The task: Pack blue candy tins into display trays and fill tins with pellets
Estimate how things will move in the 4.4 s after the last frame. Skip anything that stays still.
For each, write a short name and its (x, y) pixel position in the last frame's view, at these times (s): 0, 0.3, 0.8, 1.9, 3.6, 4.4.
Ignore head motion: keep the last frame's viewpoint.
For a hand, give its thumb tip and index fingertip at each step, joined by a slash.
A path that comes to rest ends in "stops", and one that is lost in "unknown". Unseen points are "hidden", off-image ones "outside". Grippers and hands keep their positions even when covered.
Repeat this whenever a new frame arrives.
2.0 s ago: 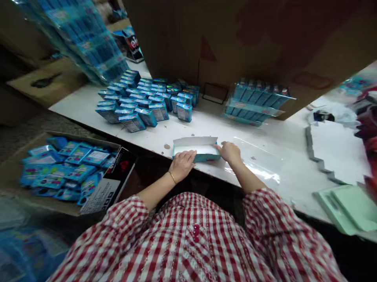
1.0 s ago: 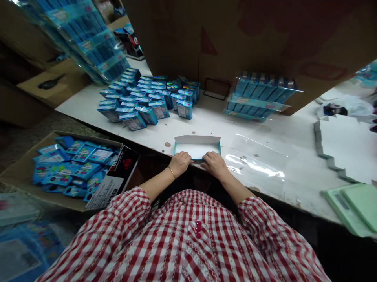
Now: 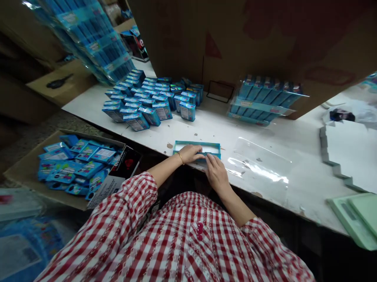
blue cardboard display tray: (197, 150) (197, 151) (196, 150) (186, 141) (186, 141) (187, 148)
bunch of three blue candy packs: (188, 107) (188, 107) (188, 107) (180, 102) (190, 125) (190, 129)
left hand: (204, 157)/(201, 153) (192, 162)/(190, 158) (197, 160)/(191, 160) (175, 107)/(172, 103) (179, 129)/(179, 119) (194, 145)/(185, 128)
right hand: (205, 168)/(203, 157) (206, 162)/(206, 160) (212, 154)/(210, 153) (178, 103)/(181, 90) (197, 126)/(205, 115) (196, 124)/(194, 115)

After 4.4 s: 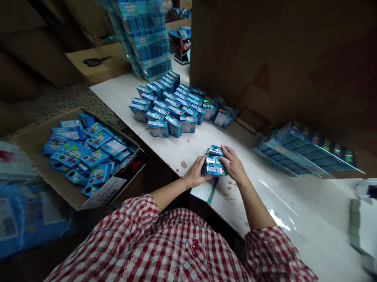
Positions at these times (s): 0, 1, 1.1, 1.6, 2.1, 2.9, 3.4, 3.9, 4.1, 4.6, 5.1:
blue cardboard display tray: (207, 183) (207, 183) (207, 182) (208, 183) (206, 183) (203, 181) (205, 162) (203, 171) (202, 174) (202, 173) (210, 181)
pair of blue candy packs: (224, 118) (224, 118) (224, 118) (224, 115) (248, 154) (213, 177) stops
blue candy pack: (158, 128) (158, 128) (158, 128) (158, 128) (158, 128) (158, 128) (156, 128) (188, 177) (204, 195) (203, 193) (209, 194)
clear plastic sleeve: (278, 204) (278, 204) (278, 204) (278, 204) (278, 204) (278, 204) (278, 204) (278, 204) (278, 204) (278, 204) (270, 208)
left hand: (212, 177)/(209, 155) (206, 175)/(205, 158) (206, 172)/(207, 159) (202, 170)/(206, 158) (201, 178)/(202, 162) (198, 186)/(202, 171) (200, 192)/(202, 180) unknown
right hand: (222, 157)/(222, 144) (212, 163)/(215, 145) (215, 158)/(218, 142) (218, 121)/(229, 102) (241, 161)/(257, 135) (207, 188)/(208, 167) (151, 133)/(151, 123) (192, 186)/(188, 167) (216, 211)/(214, 195) (206, 206)/(199, 190) (245, 219)/(254, 210)

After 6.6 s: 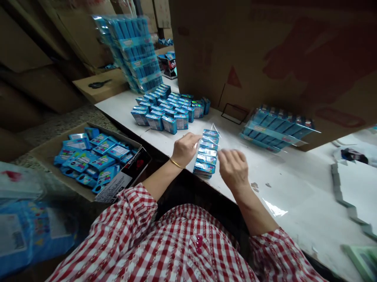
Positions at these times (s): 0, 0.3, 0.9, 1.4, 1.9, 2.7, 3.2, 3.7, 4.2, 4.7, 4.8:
blue cardboard display tray: (206, 164) (206, 164) (206, 164) (207, 161) (202, 178) (202, 174) (201, 174) (202, 169) stops
bunch of three blue candy packs: (210, 139) (210, 139) (210, 139) (209, 140) (206, 155) (207, 152) (206, 152) (206, 147) stops
pair of blue candy packs: (207, 156) (207, 156) (207, 156) (208, 158) (201, 178) (202, 173) (201, 173) (203, 167) stops
blue candy pack: (204, 168) (204, 168) (204, 168) (205, 169) (198, 190) (198, 188) (198, 189) (200, 184) stops
clear plastic sleeve: (211, 141) (219, 130) (217, 101) (210, 126) (207, 143) (208, 140) (208, 139) (206, 138) (205, 141) (203, 147) (202, 151)
left hand: (199, 142)/(201, 139) (208, 131)/(206, 134) (201, 116)/(202, 115) (201, 137)/(203, 138) (199, 144)/(198, 144) (199, 144)/(199, 146) (201, 140)/(201, 141) (198, 140)/(200, 140) (193, 151)/(193, 152) (190, 158)/(189, 162) (190, 164)/(189, 168)
right hand: (218, 157)/(215, 153) (236, 145)/(236, 146) (227, 116)/(227, 119) (217, 138)/(216, 139) (217, 146)/(215, 149) (220, 146)/(217, 146) (220, 145)/(217, 147) (218, 144)/(216, 145) (216, 156)/(214, 154) (215, 163)/(215, 168) (215, 168)/(216, 174)

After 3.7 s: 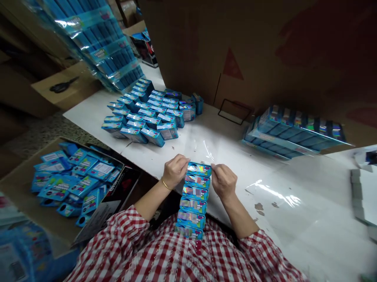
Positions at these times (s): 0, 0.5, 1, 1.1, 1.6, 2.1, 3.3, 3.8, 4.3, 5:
blue cardboard display tray: (194, 204) (194, 204) (194, 204) (194, 204) (194, 202) (195, 199) (191, 193) (191, 192) (188, 208) (195, 195)
bunch of three blue candy packs: (197, 180) (197, 180) (197, 180) (197, 180) (196, 178) (196, 175) (193, 170) (193, 169) (193, 183) (194, 171)
pair of blue candy packs: (192, 211) (192, 211) (192, 211) (192, 211) (193, 210) (194, 205) (189, 198) (189, 196) (186, 213) (194, 197)
blue candy pack: (189, 232) (189, 232) (189, 232) (189, 232) (190, 234) (191, 228) (185, 219) (185, 217) (181, 236) (193, 219)
clear plastic sleeve: (201, 145) (200, 148) (198, 156) (197, 161) (198, 163) (198, 163) (196, 158) (196, 162) (194, 182) (196, 178)
left hand: (187, 163)/(190, 162) (183, 177)/(183, 177) (180, 183)/(179, 187) (180, 193)/(179, 196) (182, 186)/(182, 184) (182, 179)/(182, 180) (178, 184)/(178, 184) (178, 184)/(176, 187) (172, 212)/(173, 214) (180, 192)/(182, 188)
right hand: (213, 169)/(210, 170) (211, 183)/(208, 180) (210, 188)/(212, 193) (211, 197)/(212, 202) (210, 189)/(211, 192) (211, 183)/(211, 187) (207, 193)/(205, 191) (208, 191)/(208, 196) (207, 224)/(209, 230) (211, 194)/(208, 195)

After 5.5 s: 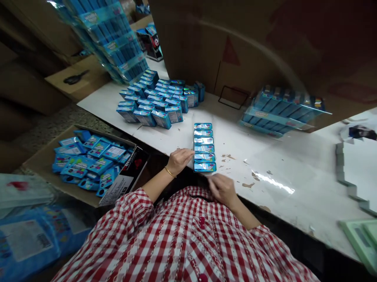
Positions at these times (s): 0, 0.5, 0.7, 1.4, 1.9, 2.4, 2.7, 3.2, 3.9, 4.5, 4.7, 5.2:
blue cardboard display tray: (204, 154) (202, 146) (202, 145) (200, 143) (195, 149) (191, 148) (190, 147) (290, 96) (301, 99) stops
bunch of three blue candy packs: (203, 133) (204, 126) (203, 125) (199, 122) (205, 135) (203, 137) (203, 136) (324, 74) (329, 84) stops
pair of blue candy packs: (204, 153) (203, 143) (202, 142) (200, 139) (186, 144) (184, 144) (183, 143) (279, 69) (297, 76) stops
blue candy pack: (205, 167) (202, 156) (201, 154) (201, 151) (175, 149) (172, 149) (171, 148) (250, 70) (279, 72) stops
clear plastic sleeve: (204, 145) (202, 138) (202, 137) (199, 136) (194, 142) (191, 141) (190, 141) (299, 71) (308, 82) stops
white die-cut tray blank: (362, 172) (362, 172) (362, 172) (362, 172) (362, 172) (362, 172) (362, 172) (362, 172) (362, 172) outside outside (293, 158)
left hand: (193, 155)/(196, 152) (187, 156)/(190, 157) (186, 157)/(189, 158) (188, 157)/(186, 150) (161, 136)/(163, 135) (164, 144)/(163, 144) (166, 143)/(164, 145) (267, 31)/(262, 39) (279, 57)/(266, 63) (226, 152)/(219, 151) (218, 155)/(212, 153) (253, 203)/(253, 181)
right hand: (210, 176)/(207, 173) (198, 166)/(194, 164) (200, 166)/(194, 163) (210, 160)/(211, 155) (180, 173)/(178, 172) (215, 130)/(218, 133) (218, 128)/(219, 130) outside outside (345, 176)/(355, 181) (361, 177)/(361, 180) (279, 210)/(278, 203)

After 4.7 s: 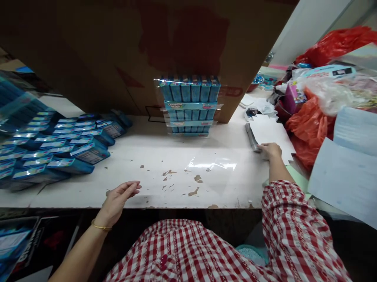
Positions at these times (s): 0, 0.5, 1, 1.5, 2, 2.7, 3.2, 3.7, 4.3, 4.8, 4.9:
white die-cut tray blank: (272, 136) (173, 170) (138, 209) (221, 171) (214, 175) stops
white die-cut tray blank: hidden (179, 168) (132, 202) (135, 188) (136, 186) (133, 189) (131, 183) (131, 184) (121, 180) (115, 184) (116, 184)
left hand: (138, 184)/(139, 183) (158, 232)/(169, 199) (115, 203)/(120, 197) (118, 202)/(110, 190) (114, 213)/(123, 206) (118, 210)/(119, 210) (130, 202)/(128, 207) (138, 198)/(136, 201) (133, 192)/(137, 192) (88, 196)/(104, 180) (83, 198)/(100, 181)
right hand: (260, 145)/(262, 146) (189, 220)/(181, 216) (161, 228)/(159, 227) (242, 202)/(244, 206) (162, 209)/(155, 199) (150, 203)/(151, 202) (143, 197)/(147, 199) (143, 210)/(136, 201) (139, 198)/(134, 195) (135, 199)/(132, 196) (135, 199)/(133, 198)

